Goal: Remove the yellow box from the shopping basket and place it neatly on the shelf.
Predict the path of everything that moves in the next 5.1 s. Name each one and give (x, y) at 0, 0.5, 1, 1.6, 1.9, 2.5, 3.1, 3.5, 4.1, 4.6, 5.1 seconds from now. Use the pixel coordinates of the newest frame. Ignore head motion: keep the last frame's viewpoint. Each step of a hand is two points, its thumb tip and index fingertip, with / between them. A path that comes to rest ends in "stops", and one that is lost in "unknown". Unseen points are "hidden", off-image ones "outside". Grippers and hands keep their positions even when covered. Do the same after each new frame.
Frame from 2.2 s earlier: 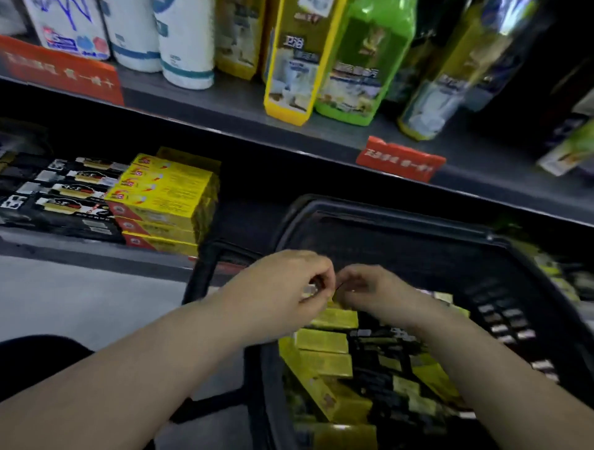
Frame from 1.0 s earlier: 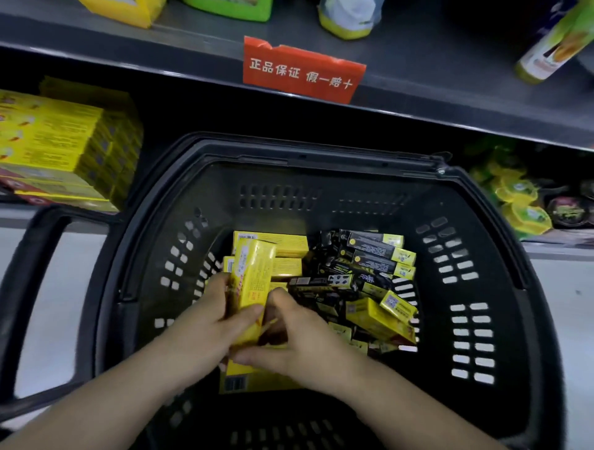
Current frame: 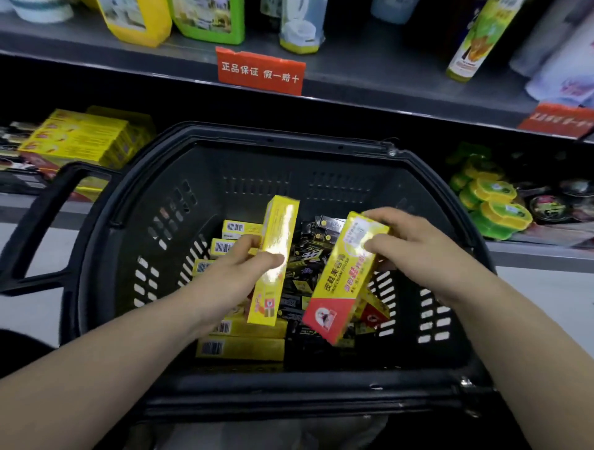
yellow shoe polish box with red end: (274, 260) (279, 272) (259, 264) (230, 247) (154, 206) outside (9, 137) (24, 134) (6, 136) outside (22, 115)
yellow shoe polish box with red end: (345, 276) (309, 287) (289, 273) (271, 253) (224, 216) (15, 162) (61, 138) (68, 131) (65, 142) (104, 93) (115, 107)
yellow shoe polish box with red end: (370, 307) (370, 307) (346, 295) (298, 265) (194, 220) outside (48, 83) (58, 105) hidden hidden hidden
left hand: (283, 252)/(277, 240) (302, 283)/(289, 255) (289, 278)/(268, 249) (267, 264)/(256, 245) (188, 215)/(205, 205) outside (31, 124)/(42, 138) (37, 117)/(46, 134) (14, 130)/(52, 143) outside/(23, 129) (6, 112)/(10, 124)
right hand: (361, 243)/(349, 223) (308, 233)/(315, 241) (346, 308)/(355, 281) (299, 250)/(298, 252) (208, 178)/(248, 177) (77, 71)/(109, 114) (107, 91)/(132, 89) (114, 119)/(123, 114) (43, 144)/(14, 79) (98, 99)/(116, 88) (113, 115)/(123, 108)

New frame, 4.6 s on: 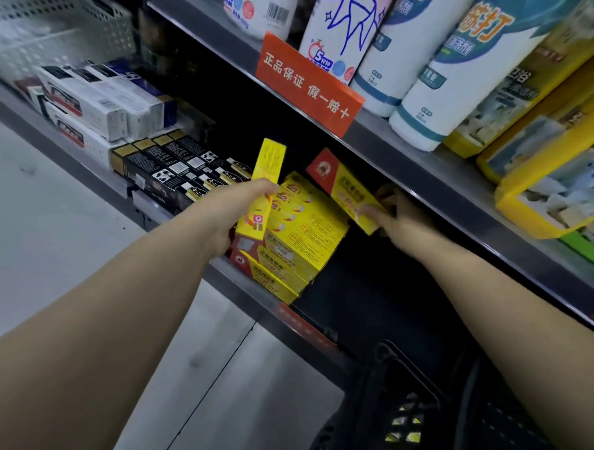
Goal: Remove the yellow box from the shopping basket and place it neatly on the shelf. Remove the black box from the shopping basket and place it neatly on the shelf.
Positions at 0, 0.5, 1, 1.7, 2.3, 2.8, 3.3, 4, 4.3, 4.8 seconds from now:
yellow shoe polish box with red end: (262, 188) (281, 186) (320, 204) (343, 168) (333, 187) (335, 185) (343, 190) stops
yellow shoe polish box with red end: (346, 190) (324, 191) hidden hidden hidden hidden hidden hidden hidden hidden
left hand: (288, 186)/(272, 199) (281, 184)/(260, 185) (307, 185)/(295, 185) (320, 266)/(330, 235) (319, 265)/(329, 236) (325, 258)/(336, 220) outside outside outside outside
right hand: (356, 205)/(369, 197) (330, 207)/(336, 199) (323, 220)/(323, 194) (358, 180)/(364, 176) (325, 204)/(347, 184) (338, 208)/(350, 187) outside outside outside outside

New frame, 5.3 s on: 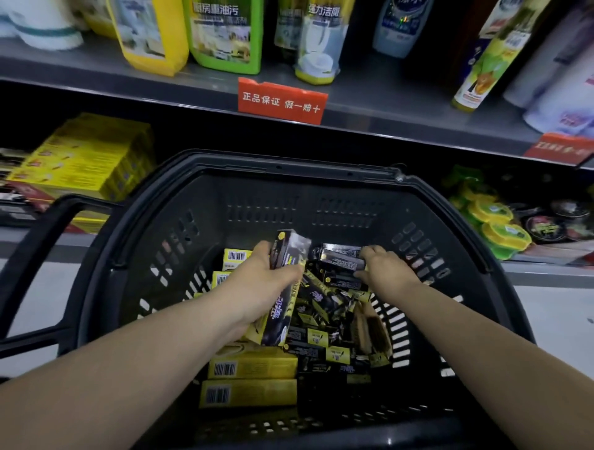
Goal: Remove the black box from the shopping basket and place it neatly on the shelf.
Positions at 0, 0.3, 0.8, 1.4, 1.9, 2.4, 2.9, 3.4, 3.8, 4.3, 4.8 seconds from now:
slim black box with yellow end: (284, 288) (284, 288) (280, 302) (268, 286) (276, 284) (222, 258) (179, 244) (122, 222) outside (39, 229) outside
slim black box with yellow end: (341, 259) (354, 271) (302, 305) (289, 285) (298, 279) (247, 258) (212, 244) (169, 221) (61, 207) (92, 220) (40, 208)
slim black box with yellow end: hidden hidden (359, 287) (347, 266) (319, 280) (266, 262) (221, 244) (170, 219) (35, 193) (70, 204) (6, 189)
slim black box with yellow end: hidden hidden hidden hidden hidden (286, 293) (276, 280) (246, 229) (182, 216) (161, 166) (140, 181)
left hand: (303, 261)/(295, 258) (295, 257)/(297, 266) (306, 292)/(299, 284) (289, 262)/(275, 258) (317, 265)/(302, 258) (270, 246)/(230, 221) (227, 227)/(191, 207) (182, 201)/(153, 184) (58, 183)/(24, 177) (85, 193)/(68, 201) (21, 175)/outside
right hand: (355, 271)/(362, 257) (343, 279)/(348, 267) (313, 305)/(299, 287) (353, 275)/(363, 270) (309, 278)/(308, 259) (300, 287)/(300, 270) (278, 267)/(277, 247) (216, 202)/(216, 210) (152, 173)/(151, 171) (191, 126)/(193, 133) (150, 160)/(172, 165)

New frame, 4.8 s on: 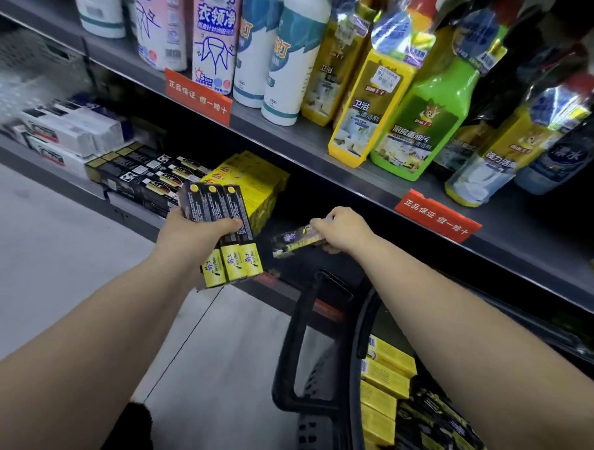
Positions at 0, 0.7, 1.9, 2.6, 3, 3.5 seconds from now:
slim black box with yellow end: (203, 235) (187, 239) (200, 242) (204, 247) (217, 252) (218, 251)
slim black box with yellow end: (225, 233) (207, 228) (217, 232) (220, 236) (232, 238) (296, 236)
slim black box with yellow end: (243, 231) (224, 228) (293, 222) (270, 247) (275, 252) (275, 252)
slim black box with yellow end: (302, 239) (266, 255) (270, 261) stops
left hand: (241, 216)/(210, 210) (225, 220)/(202, 210) (234, 222)/(209, 215) (238, 228)/(215, 219) (252, 227)/(239, 232) (227, 214)/(224, 227)
right hand: (308, 221)/(324, 232) (278, 267)/(278, 249) (297, 206)/(307, 208) (281, 268)/(280, 242) (234, 227)/(226, 210) (301, 225)/(308, 237)

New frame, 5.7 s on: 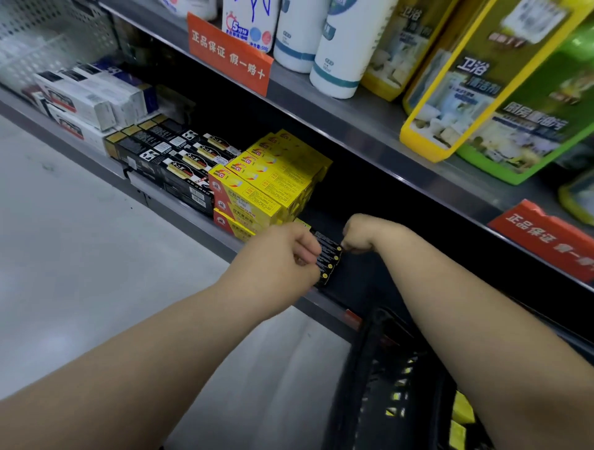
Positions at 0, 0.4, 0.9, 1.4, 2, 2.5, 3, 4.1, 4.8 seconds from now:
slim black box with yellow end: hidden hidden outside outside outside outside outside (510, 448) outside
left hand: (312, 265)/(323, 254) (533, 439)/(543, 427) outside outside outside outside outside outside/(502, 419) outside
right hand: (341, 243)/(342, 238) (502, 366)/(497, 358) outside outside outside outside outside outside outside

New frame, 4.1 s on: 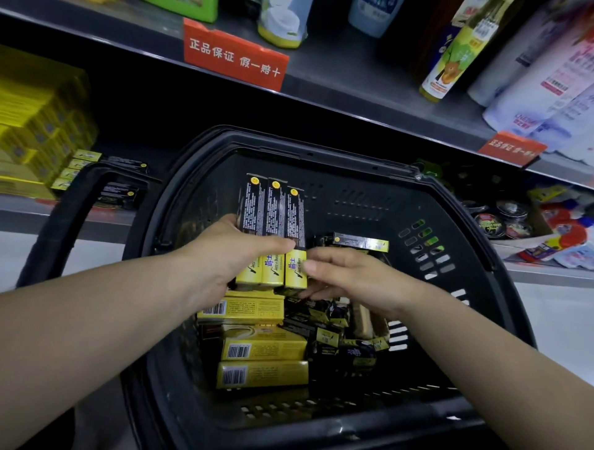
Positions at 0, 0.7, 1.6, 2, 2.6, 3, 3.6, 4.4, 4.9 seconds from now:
slim black box with yellow end: (251, 231) (248, 230) (39, 99) outside outside outside (25, 183) (67, 185) (51, 176)
slim black box with yellow end: (274, 233) (270, 235) (85, 96) (9, 109) outside outside (49, 177) (88, 180) (92, 173)
slim black box with yellow end: (295, 238) (290, 243) (132, 97) (55, 120) outside (22, 182) (75, 174) (120, 144) (93, 136)
slim black box with yellow end: hidden (311, 333) (166, 141) (84, 126) (113, 116) (110, 150) (104, 149) (96, 146) (96, 146)
left hand: (302, 246)/(260, 221) (291, 246)/(259, 222) (117, 112)/(111, 96) (31, 124)/(30, 106) outside (8, 187)/(5, 177) (63, 181)/(64, 168) (96, 180)/(91, 175) (70, 162)/(88, 167)
right hand: (298, 264)/(287, 268) (334, 343)/(327, 316) (160, 213)/(153, 148) (64, 96)/(61, 107) (119, 107)/(136, 119) (124, 169)/(131, 151) (71, 169)/(42, 146) (122, 154)/(133, 142) (109, 179)/(93, 151)

